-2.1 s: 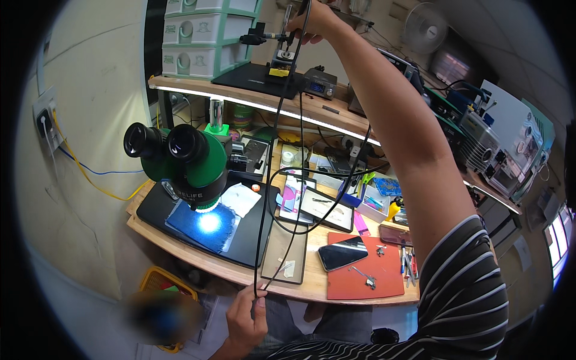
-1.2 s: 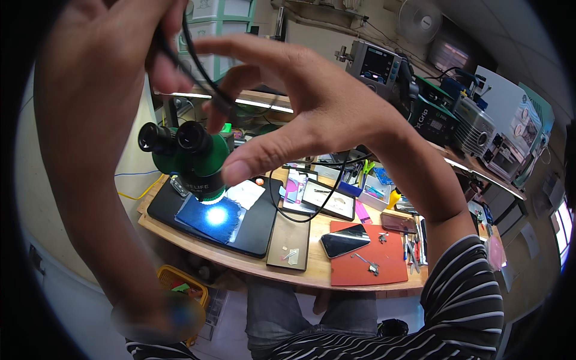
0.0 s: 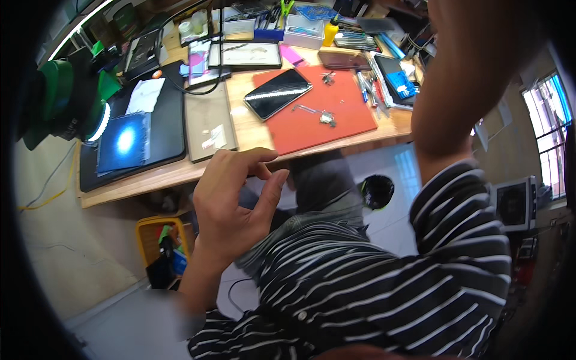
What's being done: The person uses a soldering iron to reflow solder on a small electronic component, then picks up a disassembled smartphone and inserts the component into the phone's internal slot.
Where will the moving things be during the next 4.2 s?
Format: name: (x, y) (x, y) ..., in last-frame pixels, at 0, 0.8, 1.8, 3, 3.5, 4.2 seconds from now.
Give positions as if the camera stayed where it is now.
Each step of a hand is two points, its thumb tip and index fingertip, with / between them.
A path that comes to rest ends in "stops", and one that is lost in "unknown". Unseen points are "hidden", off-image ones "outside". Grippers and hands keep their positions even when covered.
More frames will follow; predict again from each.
small black flex cable component: (325, 118) (336, 123) (335, 69) (330, 78) stops
left hand: (279, 178)/(270, 156) (325, 131)/(325, 123) (330, 72)/(313, 55) (332, 83)/(314, 52) (334, 84)/(314, 53) (329, 80)/(312, 48)

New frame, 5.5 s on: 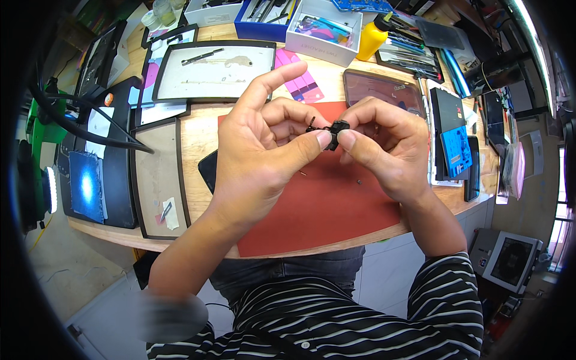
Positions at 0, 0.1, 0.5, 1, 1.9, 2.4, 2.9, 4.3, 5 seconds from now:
small black flex cable component: (333, 133) (333, 133) (336, 133) (331, 127) (330, 134) (326, 136) (332, 128) (335, 119) (343, 132)
left hand: (330, 140)/(300, 70) (328, 142)/(301, 69) (328, 137)/(311, 81) (322, 127)/(293, 68) (320, 122)/(293, 64) (314, 124)/(297, 67) (302, 121)/(295, 68) (325, 136)/(317, 92) (325, 141)/(335, 109)
right hand: (340, 136)/(339, 130) (341, 137)/(342, 130) (339, 142)/(340, 131) (343, 137)/(339, 99) (341, 132)/(342, 122) (340, 134)/(341, 122) (350, 128)/(349, 116) (351, 132)/(346, 94) (344, 147)/(343, 118)

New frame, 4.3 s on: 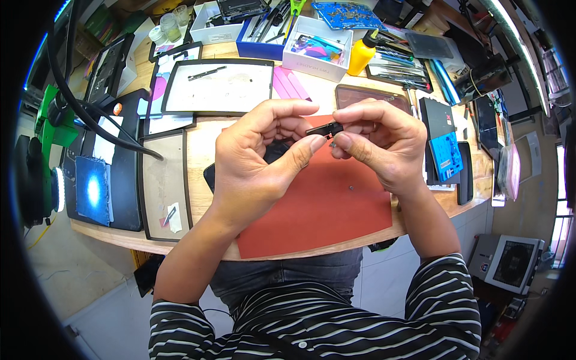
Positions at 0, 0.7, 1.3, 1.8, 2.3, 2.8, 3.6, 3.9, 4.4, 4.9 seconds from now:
small black flex cable component: (327, 130) (333, 141) (332, 136) (330, 136) (335, 134) (332, 136) (332, 165) (332, 206) (330, 199) (330, 199)
black smartphone screen panel: (270, 156) (270, 156) (270, 156) (270, 156) (270, 156) (270, 156) (270, 156) (262, 158) (261, 161) (257, 149)
left hand: (317, 145)/(310, 106) (317, 150)/(323, 120) (319, 149)/(305, 98) (312, 135)/(309, 109) (325, 161)/(323, 113) (325, 159)/(322, 117) (303, 162)/(296, 123) (249, 197)/(242, 147) (248, 198)/(235, 150) (234, 173)/(234, 145)
right hand: (340, 141)/(335, 107) (334, 154)/(332, 128) (339, 151)/(334, 118) (336, 149)/(336, 111) (349, 143)/(343, 108) (344, 145)/(341, 111) (345, 166)/(335, 153) (336, 192)/(325, 181) (325, 161)/(305, 143) (331, 141)/(310, 131)

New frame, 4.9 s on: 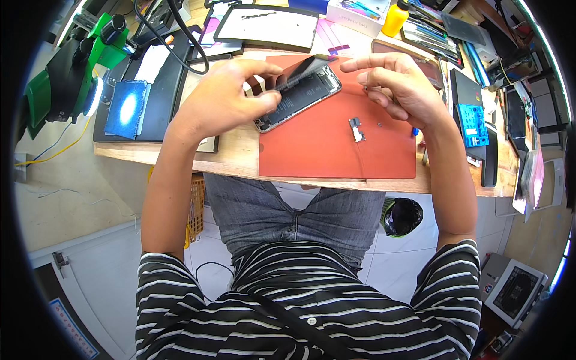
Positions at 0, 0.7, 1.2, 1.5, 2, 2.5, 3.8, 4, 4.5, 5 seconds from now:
black smartphone screen panel: (295, 76) (278, 55) (275, 56) (272, 55) (251, 52) (298, 163) (291, 186) (289, 193) (284, 197) (289, 198)
tiny metal earpiece mesh bracket: hidden hidden hidden hidden hidden (442, 65) (314, 143) (319, 147) (314, 152) (316, 151)
left hand: (271, 94)/(275, 74) (262, 64)/(268, 51) (266, 59)/(272, 48) (260, 59)/(265, 49) (238, 59)/(236, 46) (267, 149)/(272, 124) (301, 160)/(309, 144) (299, 160)/(312, 142) (292, 154)/(308, 161) (293, 152)/(313, 159)
right hand: (363, 77)/(346, 70) (314, 94)/(308, 78) (291, 84)/(296, 84) (284, 81)/(287, 87) (286, 83)/(291, 78) (444, 70)/(441, 65) (326, 145)/(333, 125) (322, 159)/(333, 138) (317, 170)/(327, 151) (329, 164)/(339, 142)

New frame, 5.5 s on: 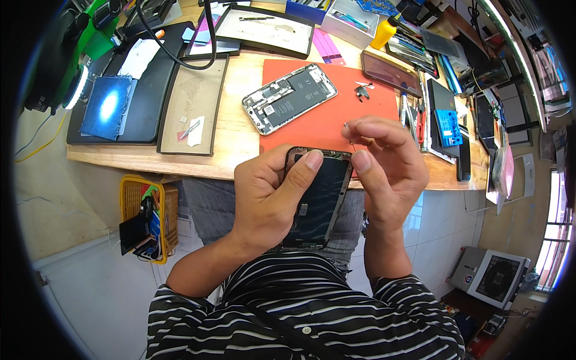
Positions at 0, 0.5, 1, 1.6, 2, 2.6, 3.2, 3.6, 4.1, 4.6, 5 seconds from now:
small black flex cable component: (351, 132) (351, 132) (351, 132) (351, 132) (351, 132) (351, 132) (351, 132) (350, 133) (352, 147) (333, 179) (328, 175)
black smartphone screen panel: (314, 197) (316, 200) (310, 196) (335, 197) (277, 223) (245, 245) (324, 213) (298, 204) (304, 201) (320, 205) (319, 207)
tiny metal earpiece mesh bracket: (332, 154) (328, 161) (319, 150) (340, 150) hidden hidden (321, 168) (290, 163) (297, 157) (320, 161) (319, 162)
left hand: (315, 153)/(322, 167) (322, 166)/(315, 182) (314, 149)/(318, 168) (282, 136)/(330, 152) (355, 214)/(370, 229) (291, 200)/(320, 209) (311, 176)/(318, 170) (283, 171)/(291, 164) (290, 164)/(300, 161) (309, 168)/(324, 168) (310, 166)/(324, 154)
right hand: (349, 156)/(358, 131) (336, 161)/(340, 155) (346, 156)/(342, 142) (360, 150)/(357, 144) (284, 189)/(284, 182) (262, 228)/(263, 218) (349, 165)/(346, 155) (358, 146)/(362, 138) (359, 151)/(366, 145) (348, 183)/(351, 172) (344, 180)/(347, 170)

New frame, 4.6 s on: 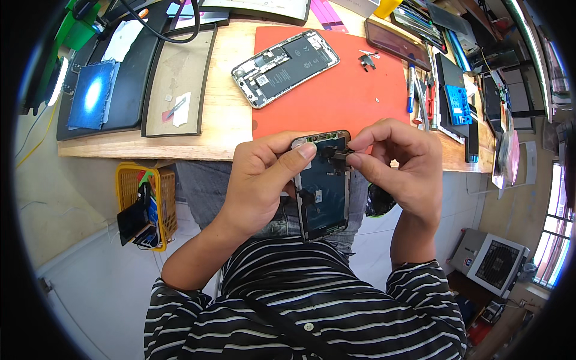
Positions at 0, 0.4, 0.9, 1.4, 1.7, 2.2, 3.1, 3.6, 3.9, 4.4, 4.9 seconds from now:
small black flex cable component: (337, 157) (330, 153) (343, 153) (338, 143) (322, 147) (326, 156) (324, 160) (322, 172) (320, 175) (374, 148) (348, 157)
black smartphone screen panel: (322, 186) (321, 189) (322, 180) (328, 179) (331, 191) (331, 208) (332, 205) (333, 208) (335, 207) (334, 192) (335, 196)
left hand: (309, 145)/(326, 144) (310, 143)/(326, 129) (310, 148)/(320, 120) (324, 161)/(325, 137) (327, 159)/(329, 156) (331, 162)/(337, 166) (341, 173)/(344, 162) (285, 122)/(336, 162) (282, 121)/(338, 161) (307, 155)/(334, 149) (301, 157)/(324, 130)
right hand: (353, 162)/(357, 149) (348, 158)/(352, 147) (358, 157)/(358, 139) (348, 154)/(355, 139) (357, 161)/(356, 140) (348, 180)/(347, 154) (345, 178)/(350, 162) (345, 179)/(339, 159) (348, 180)/(337, 162) (388, 156)/(393, 140) (368, 164)/(374, 149)

